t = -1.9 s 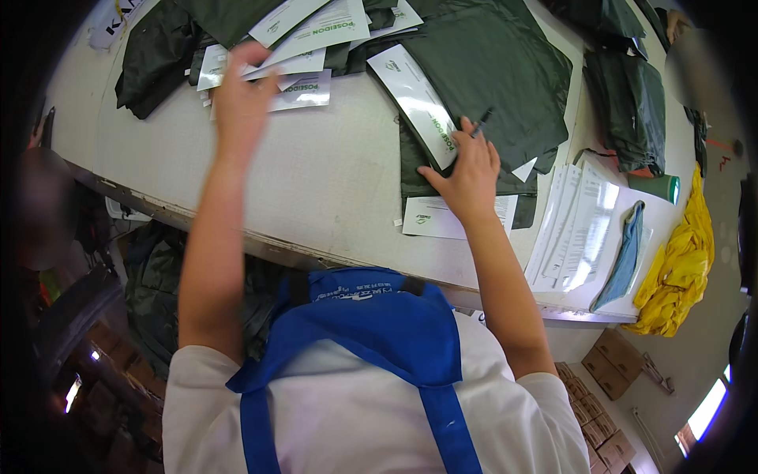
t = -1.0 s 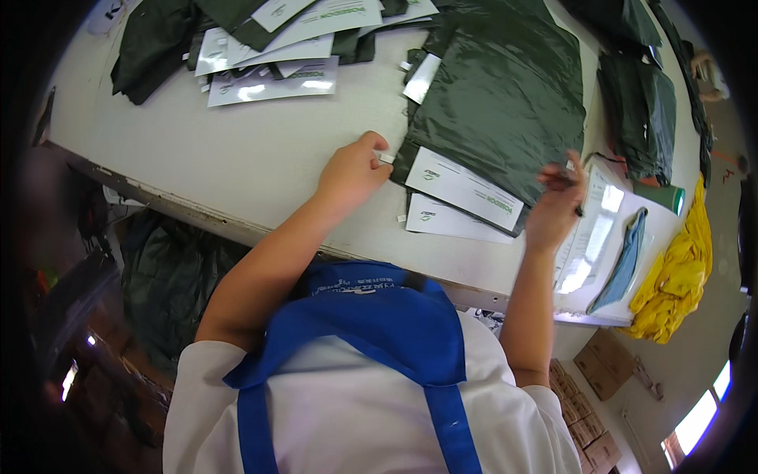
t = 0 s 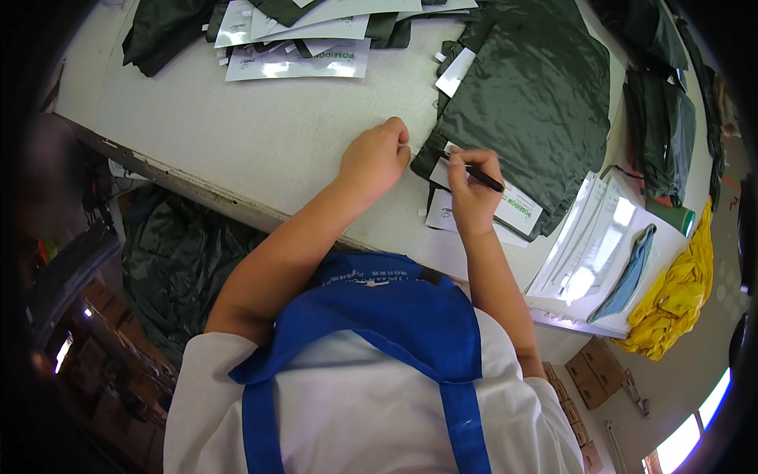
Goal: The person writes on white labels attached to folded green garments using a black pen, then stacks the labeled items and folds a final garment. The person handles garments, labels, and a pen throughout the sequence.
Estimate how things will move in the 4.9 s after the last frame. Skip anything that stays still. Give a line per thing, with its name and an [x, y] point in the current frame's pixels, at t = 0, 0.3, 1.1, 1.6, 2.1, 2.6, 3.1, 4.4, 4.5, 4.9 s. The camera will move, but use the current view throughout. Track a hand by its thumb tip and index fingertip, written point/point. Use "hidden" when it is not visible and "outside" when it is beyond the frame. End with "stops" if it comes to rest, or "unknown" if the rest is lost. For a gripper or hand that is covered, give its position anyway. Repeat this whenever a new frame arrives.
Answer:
black pen: [474, 172] [521, 139] [476, 69] [503, 82] [510, 171] [562, 176] [572, 184] [538, 191] [545, 197] [566, 178]
green pouch with white label: [521, 133] [539, 136] [545, 126] [545, 126] [542, 132] [574, 126] [579, 135] [575, 136] [576, 133] [584, 127]
green pouch with white label: [458, 65] [458, 65] [470, 37] [468, 51] [473, 61] [494, 72] [496, 74] [496, 74] [496, 74] [505, 86]
left hand: [404, 149]/[401, 138] [443, 173]/[450, 146] [429, 98]/[436, 71] [424, 99]/[427, 76] [451, 82]/[442, 69] [442, 109]/[434, 87] [490, 170]/[486, 154] [506, 163]/[501, 166] [508, 156]/[504, 156] [458, 102]/[449, 97]
right hand: [450, 156]/[459, 156] [508, 132]/[511, 118] [458, 63]/[463, 64] [487, 73]/[489, 71] [465, 198]/[502, 162] [553, 177]/[560, 164] [560, 172]/[557, 164] [511, 197]/[539, 176] [528, 191]/[545, 176] [555, 166]/[563, 158]

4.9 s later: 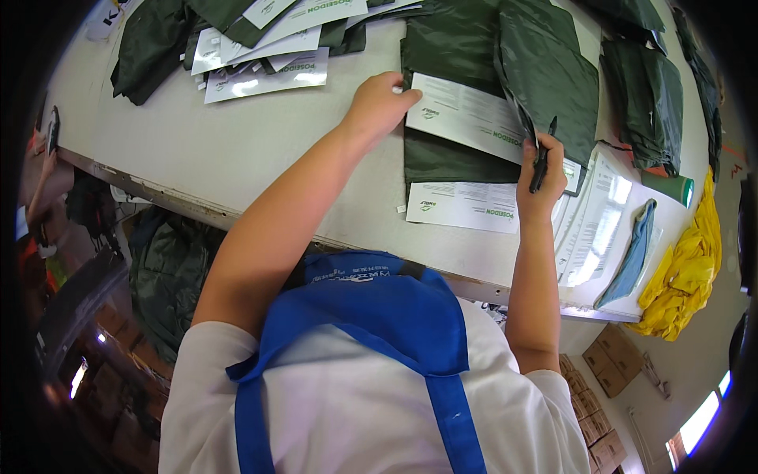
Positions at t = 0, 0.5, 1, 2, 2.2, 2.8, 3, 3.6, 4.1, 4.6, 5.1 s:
black pen: [542, 156] [522, 168] [541, 206] [695, 57] [675, 83] [512, 221] [432, 221] [432, 216] [573, 60] [630, 11] [570, 221]
green pouch with white label: [554, 101] [524, 85] [499, 144] [470, 160] [470, 160] hidden hidden hidden hidden hidden hidden
green pouch with white label: [462, 71] [447, 79] [426, 136] [383, 142] [402, 81] stops
green pouch with white label: [456, 166] [426, 105] [406, 100] [359, 105] stops
green pouch with white label: [540, 18] [540, 18] [540, 18] [618, 17] [648, 48] [472, 136] [475, 136] [476, 138] [427, 223] stops
green pouch with white label: hidden hidden outside outside outside outside outside outside [501, 3] outside [472, 117]
left hand: [420, 95]/[413, 92] [469, 143]/[465, 140] [404, 166]/[394, 115] [348, 166]/[340, 121] [348, 148]/[334, 104] [381, 199]/[388, 186] [376, 205]/[381, 201] [372, 199]/[377, 202] [397, 205]/[408, 175] [393, 207]/[404, 187] [402, 190]/[399, 170]
right hand: [529, 145]/[536, 136] [506, 164]/[508, 145] [516, 192]/[536, 162] unknown

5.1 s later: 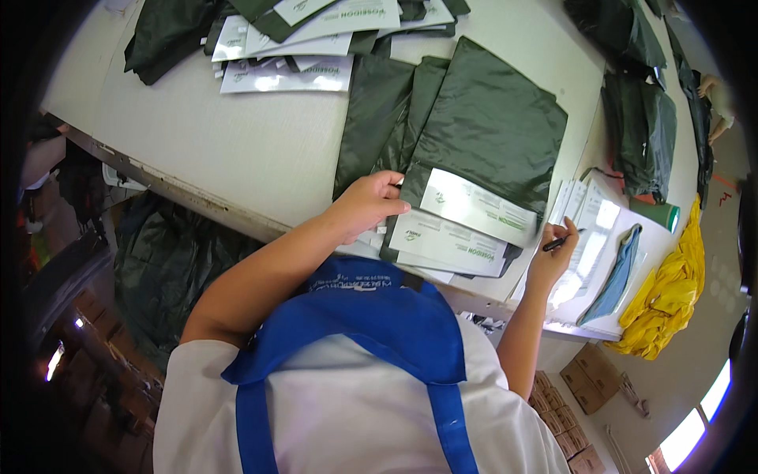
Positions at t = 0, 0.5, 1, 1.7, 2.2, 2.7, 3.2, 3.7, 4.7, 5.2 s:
black pen: [561, 241] [448, 201] [457, 199] [453, 242] [465, 256] [498, 218] [668, 221] hidden hidden hidden
green pouch with white label: [424, 95] [424, 95] [424, 95] [424, 95] [424, 95] [424, 95] [424, 95] [424, 95] outside hidden
green pouch with white label: [373, 113] [373, 113] [373, 113] [373, 113] [373, 113] [373, 113] [373, 113] [373, 113] outside hidden
green pouch with white label: [448, 243] [448, 243] [448, 243] [448, 243] [448, 243] [448, 243] [448, 243] [448, 243] [448, 214] [316, 38]
green pouch with white label: [488, 140] [490, 141] [489, 141] [489, 138] [489, 138] [489, 138] [489, 138] [489, 138] [563, 40] outside
pile of labeled green pouches: [310, 30] [310, 30] [310, 30] [310, 30] [310, 30] [310, 30] [310, 30] [310, 30] [310, 30] [331, 68]
left hand: [409, 201]/[405, 182] [396, 181]/[399, 186] [394, 181]/[397, 186] [399, 181]/[405, 170] [415, 194]/[422, 183] [421, 185]/[423, 169] [403, 189]/[407, 181] [366, 150]/[341, 116] [411, 103]/[396, 34] [259, 34]/[235, 38]
right hand: [557, 226]/[573, 220] [426, 189]/[430, 189] [433, 185]/[435, 188] [430, 226]/[439, 228] [440, 235]/[450, 237] [500, 216]/[511, 213] [670, 213]/[666, 216] [573, 170]/[586, 168] [611, 159]/[622, 119] outside

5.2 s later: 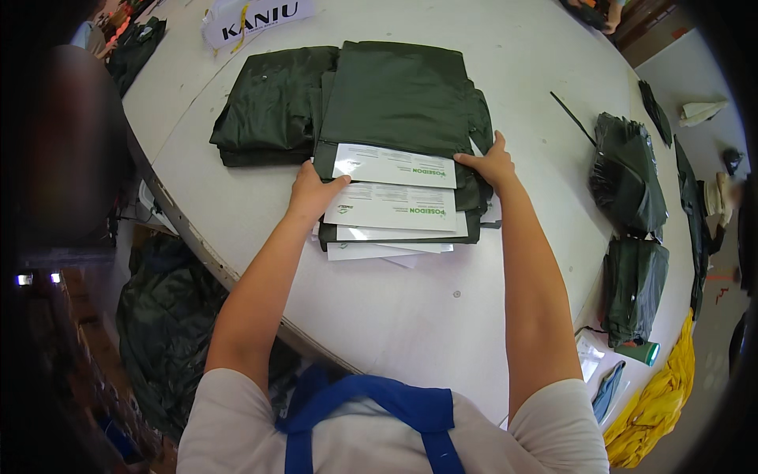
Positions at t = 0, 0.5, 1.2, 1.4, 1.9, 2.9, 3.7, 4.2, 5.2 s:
green pouch with white label: [397, 206] [508, 294] [527, 241] stops
green pouch with white label: [394, 113] [531, 200] [557, 200] [557, 200] [557, 200] [557, 200] [554, 204] [396, 221] [378, 279]
pile of labeled green pouches: [400, 235] [489, 266] [514, 295] stops
folded dark green garment: [272, 107] [272, 107] [283, 107] [285, 109] [332, 199] [365, 318] [428, 379] [487, 365] [379, 382]
left hand: [348, 177]/[322, 164] [473, 266]/[456, 228] [238, 106]/[226, 102] [247, 121]/[258, 126] [249, 274]/[290, 241] [363, 346]/[369, 350] [512, 217]/[500, 196] [349, 268]/[341, 241] [347, 320]/[365, 314]
right hand: [458, 159]/[497, 137] [564, 261]/[582, 245] [335, 136]/[378, 111] [304, 102]/[326, 120] [378, 269]/[412, 225] [340, 394]/[393, 360] [421, 442]/[447, 418] [465, 429]/[491, 406] [414, 439]/[417, 411]

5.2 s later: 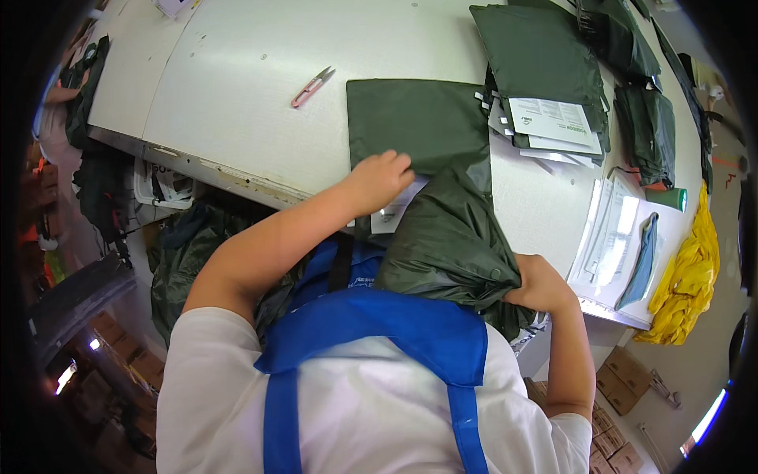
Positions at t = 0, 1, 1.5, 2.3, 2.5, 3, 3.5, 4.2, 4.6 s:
green pouch with white label: [417, 133] [426, 126] [435, 117] [446, 114] [446, 102] [460, 124] [418, 139] [474, 120] [480, 114]
folded dark green garment: [450, 243] [459, 217] [466, 207] [465, 206] [458, 187] [463, 231] [447, 217] [459, 229] [456, 212]
left hand: [397, 186]/[414, 174] [389, 194]/[392, 183] [438, 175]/[434, 161] [410, 180]/[408, 165] [434, 208]/[438, 201] [424, 210]/[426, 198] [467, 159]/[471, 153] [411, 193]/[406, 143] [412, 221]/[410, 172]
right hand: [507, 292]/[499, 260] [489, 252]/[507, 219] [484, 251]/[511, 205] [483, 240]/[516, 199] [474, 228]/[508, 189] [477, 220]/[511, 185] [456, 233]/[474, 182] [486, 206]/[488, 178] [490, 179]/[498, 153]

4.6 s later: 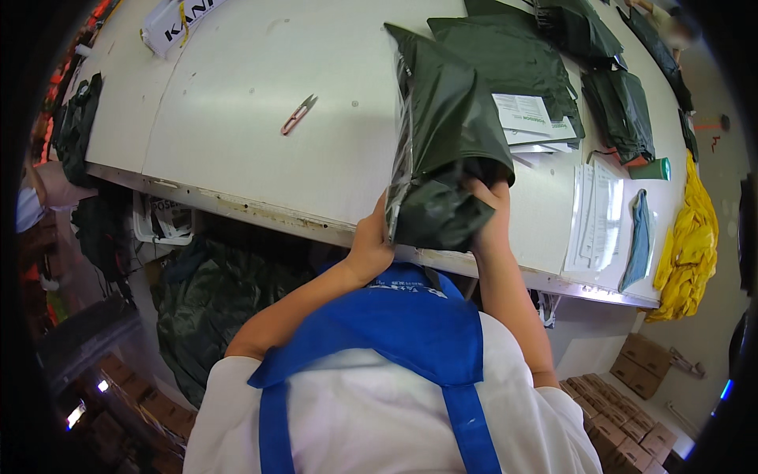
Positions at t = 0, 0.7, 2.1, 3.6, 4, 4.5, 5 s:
green pouch with white label: [450, 118] [412, 163] [372, 163] [470, 243] [471, 244] [476, 249] [483, 257]
folded dark green garment: [441, 211] [411, 236] [394, 237] [461, 220] [470, 223] [470, 227] [474, 235]
left hand: [403, 227]/[395, 180] [379, 232]/[382, 182] [356, 246]/[354, 202] [451, 202]/[440, 198] [454, 210]/[448, 213] [464, 199]/[465, 213] [459, 218]/[470, 227]
right hand: [466, 175]/[472, 152] [429, 205]/[426, 191] [424, 192]/[439, 176] [487, 209]/[503, 179] [492, 215]/[509, 185] [495, 222]/[506, 180] [504, 226]/[502, 196]

